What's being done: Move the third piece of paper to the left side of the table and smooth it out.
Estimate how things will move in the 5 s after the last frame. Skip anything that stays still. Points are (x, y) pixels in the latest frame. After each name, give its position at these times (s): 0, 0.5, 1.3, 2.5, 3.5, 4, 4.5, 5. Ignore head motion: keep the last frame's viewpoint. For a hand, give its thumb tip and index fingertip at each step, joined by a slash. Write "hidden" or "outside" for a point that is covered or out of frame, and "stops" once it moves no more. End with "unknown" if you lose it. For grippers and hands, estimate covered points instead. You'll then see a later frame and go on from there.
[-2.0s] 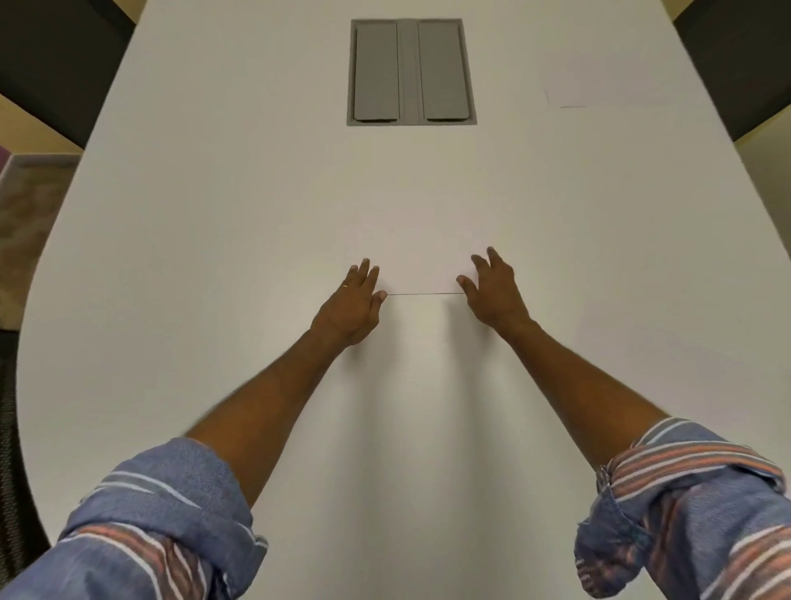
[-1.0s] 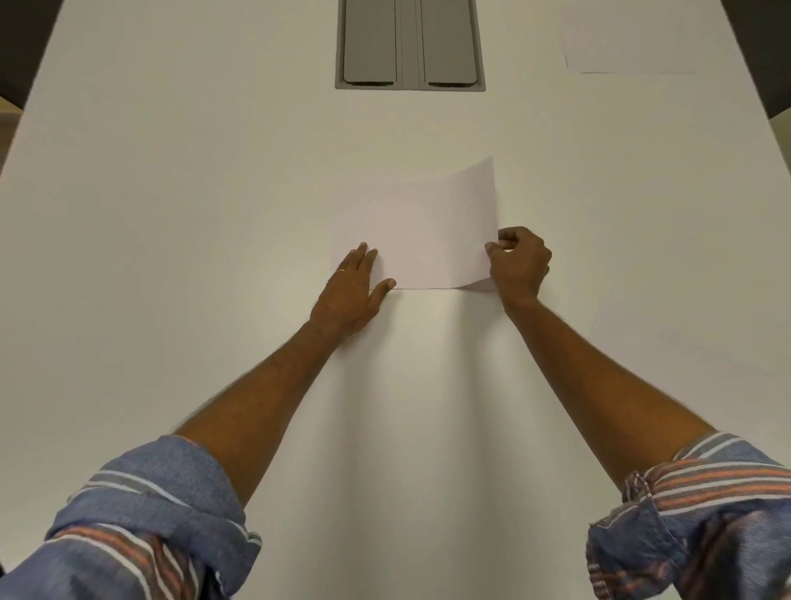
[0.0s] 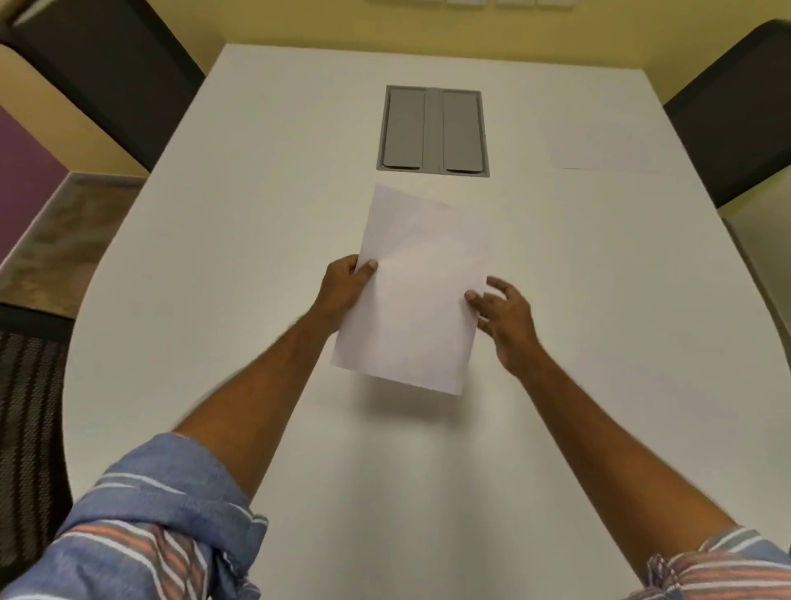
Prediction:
white sheet of paper: (414, 291) (354, 342) (232, 386) (236, 372) (244, 368) (246, 367) (251, 366) (254, 364)
left hand: (375, 262)/(373, 273) (290, 341)/(287, 321) (150, 340)/(169, 326) (196, 416)/(210, 370) (193, 411)/(210, 358) (188, 409)/(209, 361) (195, 411)/(208, 360) (196, 403)/(208, 356)
right hand: (466, 297)/(482, 283) (398, 356)/(408, 347) (226, 459)/(239, 461) (226, 408)/(252, 408) (225, 395)/(250, 356) (224, 394)/(248, 356) (229, 395)/(253, 358) (230, 391)/(255, 355)

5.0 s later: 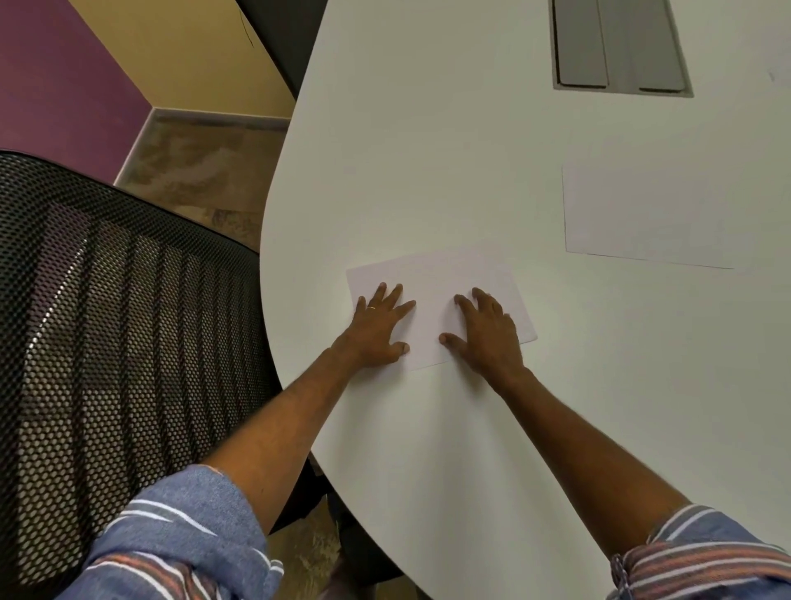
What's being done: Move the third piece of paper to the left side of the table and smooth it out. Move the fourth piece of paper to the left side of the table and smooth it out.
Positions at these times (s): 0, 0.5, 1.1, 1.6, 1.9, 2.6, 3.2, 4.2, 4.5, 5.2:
left hand: (406, 346)/(410, 297) (410, 310)/(405, 271) (310, 247)/(301, 172) outside outside outside outside outside outside outside
right hand: (443, 335)/(462, 297) (466, 317)/(493, 279) (374, 279)/(426, 222) (43, 214)/(121, 84) outside outside outside outside outside outside

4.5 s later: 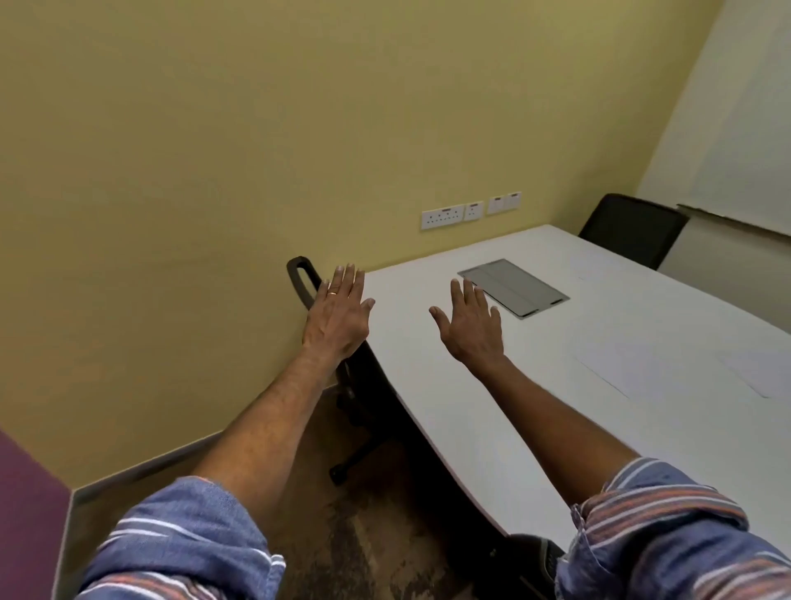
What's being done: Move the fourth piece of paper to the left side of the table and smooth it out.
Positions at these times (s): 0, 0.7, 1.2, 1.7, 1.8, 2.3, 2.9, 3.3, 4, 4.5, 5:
white sheet of paper: (628, 369) (628, 369) (628, 369) (628, 369) (628, 369) (628, 369) (628, 369) (628, 369) (632, 366) (631, 351) (611, 356)
left hand: (368, 298)/(356, 269) (462, 281)/(465, 259) (503, 300)/(511, 281) (548, 302)/(556, 286) (551, 302)/(558, 287) (578, 309)/(586, 298) (587, 341)/(590, 334) (592, 352)/(596, 347) (589, 358)/(589, 360) (593, 335)/(589, 347) (574, 340)/(575, 337)
right hand: (436, 309)/(458, 285) (514, 304)/(541, 289) (548, 339)/(580, 332) (592, 324)/(621, 321) (595, 320)/(624, 317) (614, 329)/(640, 331) (609, 363)/(632, 364) (615, 374)/(636, 377) (634, 369)/(650, 387) (639, 344)/(646, 348) (632, 359)/(645, 358)

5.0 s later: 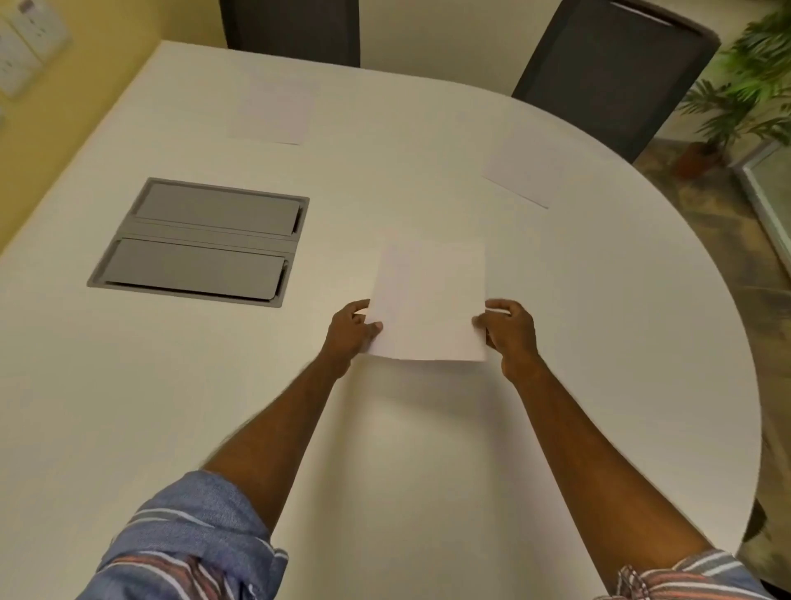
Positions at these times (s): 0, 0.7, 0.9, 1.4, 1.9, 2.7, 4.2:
white sheet of paper: (428, 301) (285, 402) (245, 447) (162, 475) (128, 467) stops
left hand: (380, 328)/(371, 309) (206, 458)/(212, 431) (154, 507)/(158, 473) (59, 545)/(70, 505) (64, 555)/(39, 508) (84, 547)/(75, 490) (83, 526)/(78, 487)
right hand: (476, 321)/(485, 304) (330, 447)/(347, 424) (278, 491)/(295, 454) (154, 550)/(151, 536) (124, 557)/(133, 536) (103, 550)/(95, 508) (100, 551)/(88, 508)

